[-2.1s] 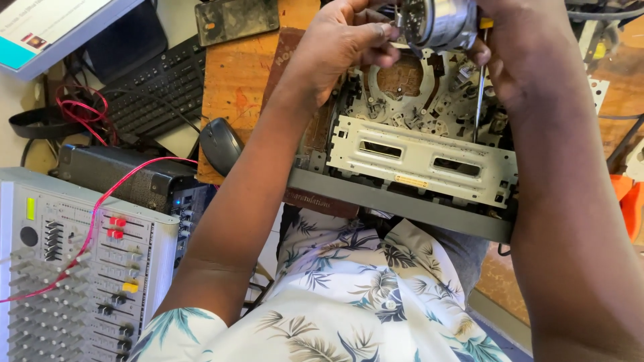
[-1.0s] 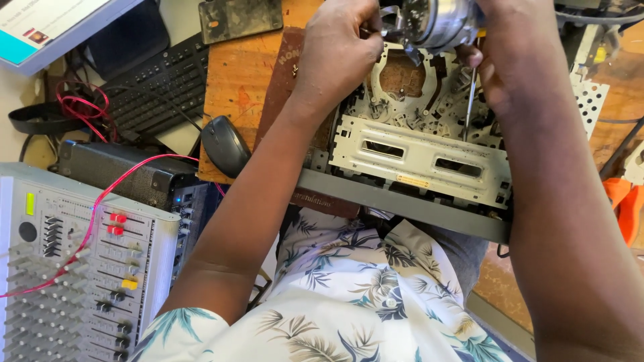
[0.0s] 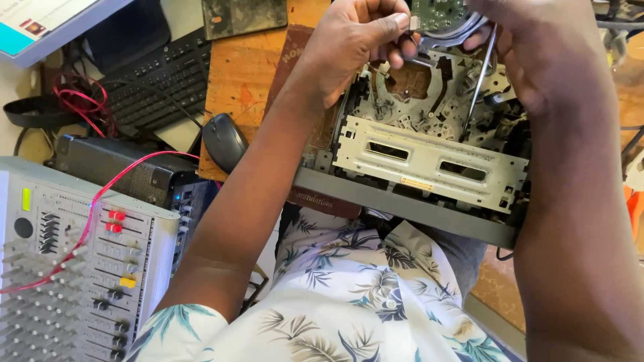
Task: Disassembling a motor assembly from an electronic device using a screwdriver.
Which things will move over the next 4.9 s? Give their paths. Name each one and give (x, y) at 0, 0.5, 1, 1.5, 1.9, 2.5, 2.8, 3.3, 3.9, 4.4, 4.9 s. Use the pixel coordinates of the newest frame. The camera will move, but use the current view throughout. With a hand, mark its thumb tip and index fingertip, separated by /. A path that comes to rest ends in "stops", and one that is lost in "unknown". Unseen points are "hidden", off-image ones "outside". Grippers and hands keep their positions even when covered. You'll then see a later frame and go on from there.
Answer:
silver drum motor assembly with green circuit board: (441, 17) (450, 23) (445, 26) (505, 2) (471, 15) (409, 77) (419, 103) (433, 109) (446, 117) (460, 119) (461, 120)
long screwdriver with yellow handle: (481, 77) (481, 81) (479, 81) (496, 82) (484, 110) (627, 202) outside (642, 230) (587, 219) stops
white flat ribbon cable: (413, 23) (418, 32) (416, 41) (385, 16) (382, 15) (378, 13) stops
left hand: (407, 21)/(411, 29) (420, 34)/(416, 36) (413, 38)/(404, 44) (372, 12)/(378, 11) (437, 39)/outside (407, 88)/(394, 41) (416, 108)/(393, 74) (423, 124)/(431, 102) (423, 114)/(449, 100) (416, 115)/(438, 97) (417, 119)/(438, 93)
right hand: outside (479, 7)/outside outside outside outside unknown

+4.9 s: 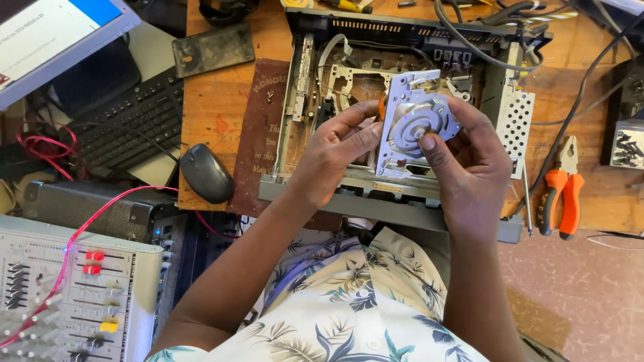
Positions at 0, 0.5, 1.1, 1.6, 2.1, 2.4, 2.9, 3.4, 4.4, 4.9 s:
silver drum motor assembly with green circuit board: (418, 126) (418, 123) (417, 116) (433, 122) (431, 129) (424, 134) (407, 139) (407, 138) (407, 127) (405, 119)
left hand: (380, 128)/(396, 105) (383, 131)/(394, 101) (382, 134)/(390, 99) (388, 139)/(404, 110) (414, 161)/(417, 90) (422, 169)/(427, 97) (417, 170)/(411, 111) (414, 165)/(412, 107) (406, 165)/(399, 97) (399, 155)/(389, 91)
right hand: (424, 137)/(444, 102) (427, 137)/(447, 103) (412, 146)/(451, 90) (429, 156)/(450, 84) (444, 147)/(411, 158) (449, 148)/(441, 162) (458, 136)/(451, 135) (458, 127)/(445, 135) (453, 128)/(446, 108) (455, 133)/(446, 112)

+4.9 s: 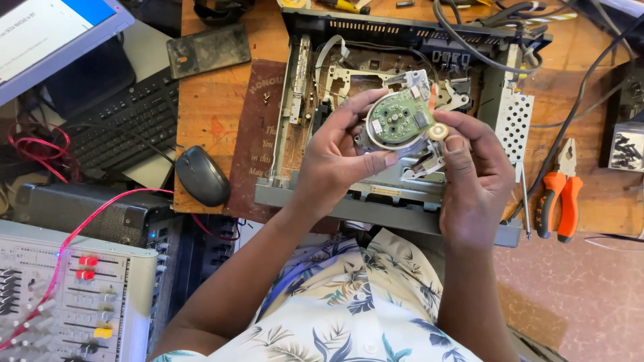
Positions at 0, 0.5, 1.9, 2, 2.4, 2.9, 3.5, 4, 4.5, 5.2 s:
silver drum motor assembly with green circuit board: (402, 123) (439, 160) (447, 163) stops
small black plastic clip: hidden hidden (350, 96) (351, 97) (348, 92) (342, 83) (335, 88) (340, 85) (340, 80) (342, 73)
left hand: (396, 159)/(386, 94) (406, 202)/(407, 140) (325, 101)/(340, 99) (328, 100)/(351, 89) (342, 92)/(347, 101) (337, 81)/(349, 83) (329, 84)/(341, 88) (332, 83)/(346, 83) (333, 79)/(342, 72) (332, 73)/(345, 68)
right hand: (453, 137)/(444, 116) (456, 163)/(465, 134) (456, 161)/(474, 145) stops

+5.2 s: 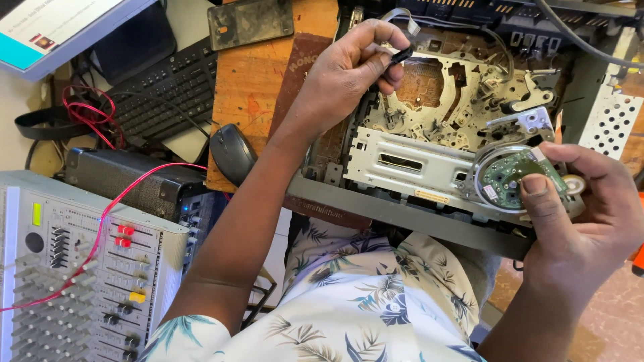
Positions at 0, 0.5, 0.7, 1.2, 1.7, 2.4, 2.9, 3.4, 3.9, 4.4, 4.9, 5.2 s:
silver drum motor assembly with green circuit board: (516, 173) (516, 172) (515, 173) (515, 173) (517, 174) (502, 108) (521, 88) (523, 85) (523, 80) stops
small black plastic clip: (401, 55) (402, 58) (404, 68) (406, 70) (403, 73) (391, 68) (390, 63) (399, 60) (406, 58) (399, 51) (395, 42) (394, 43)
left hand: (390, 55)/(406, 50) (389, 57)/(398, 57) (392, 66)/(399, 66) (402, 77)/(394, 74) (396, 77)/(392, 74) (384, 76)/(388, 73) (381, 64)/(390, 61) (401, 70)/(407, 79) (398, 45)/(403, 54) (394, 46)/(399, 50) (388, 31)/(396, 34) (389, 40)/(396, 46)
right hand: (530, 173)/(555, 152) (531, 173)/(554, 153) (531, 173)/(554, 153) (530, 174)/(554, 153) (529, 173)/(561, 150) (461, 136)/(542, 75) (487, 96)/(552, 34) (491, 98)/(553, 35) (490, 90)/(558, 29) (492, 90)/(557, 33) stops

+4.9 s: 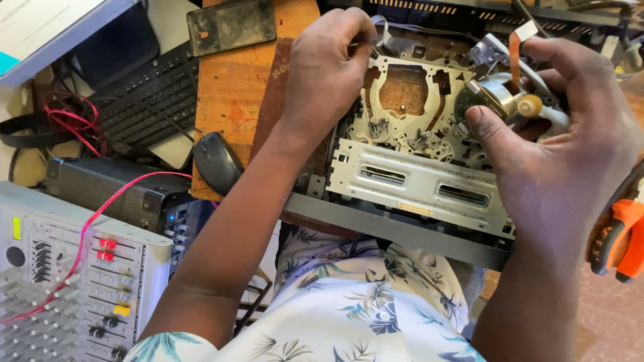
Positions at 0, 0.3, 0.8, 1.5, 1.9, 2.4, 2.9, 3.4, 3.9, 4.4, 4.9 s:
silver drum motor assembly with green circuit board: (497, 96) (498, 96) (497, 97) (499, 96) (499, 96) (499, 97) (499, 97) (499, 97) (495, 102) (485, 110) (451, 91)
small black plastic clip: (372, 53) (372, 54) (370, 54) (373, 58) (377, 59) (377, 57) (387, 67) (396, 71) (398, 75) hidden hidden
left hand: (365, 42)/(373, 46) (367, 51)/(373, 57) (372, 55)/(386, 57) (367, 62)/(388, 59) (373, 65)/(384, 61) (378, 59)/(389, 60) (372, 58)/(382, 60) (380, 57)/(388, 61) (387, 69)/(401, 70) (423, 80)/(438, 69) (428, 113)/(445, 76)
right hand: (470, 106)/(529, 53) (471, 107)/(527, 55) (470, 105)/(527, 53) (471, 105)/(525, 49) (474, 108)/(525, 51) (474, 108)/(524, 54) (474, 108)/(524, 56) (471, 108)/(523, 53) (465, 114)/(542, 48) (485, 130)/(551, 49) (522, 99)/(506, 63)

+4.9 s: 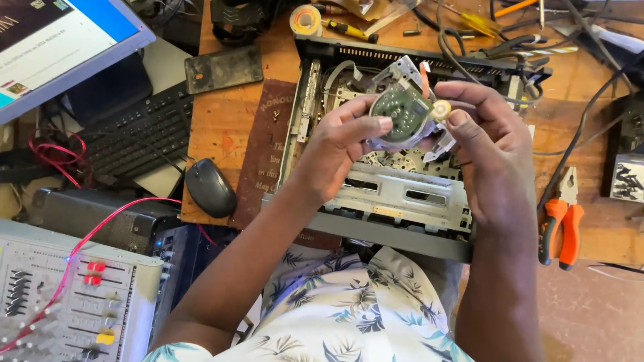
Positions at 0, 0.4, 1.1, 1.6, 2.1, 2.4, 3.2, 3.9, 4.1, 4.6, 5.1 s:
silver drum motor assembly with green circuit board: (404, 114) (398, 112) (387, 103) (389, 102) (395, 106) (394, 105) (385, 104) (306, 97) (307, 95) (307, 87) (313, 96)
small black plastic clip: hidden hidden hidden hidden hidden hidden hidden hidden (365, 88) (347, 89) (361, 76)
left hand: (389, 129)/(401, 105) (377, 112)/(393, 98) (365, 103)/(374, 105) (374, 112)/(380, 97) (375, 114)/(375, 104) (374, 114)/(375, 101) (361, 106)/(381, 93) (295, 103)/(300, 92) (296, 101)/(300, 93) (311, 104)/(299, 93) (314, 102)/(287, 78)
right hand: (452, 115)/(439, 93) (446, 116)/(435, 100) (432, 131)/(449, 95) (437, 122)/(445, 92) (446, 116)/(449, 86) (444, 115)/(446, 87) (451, 104)/(452, 78) (365, 111)/(365, 107) (369, 99)/(373, 92) (354, 95)/(349, 88) (362, 86)/(362, 70)

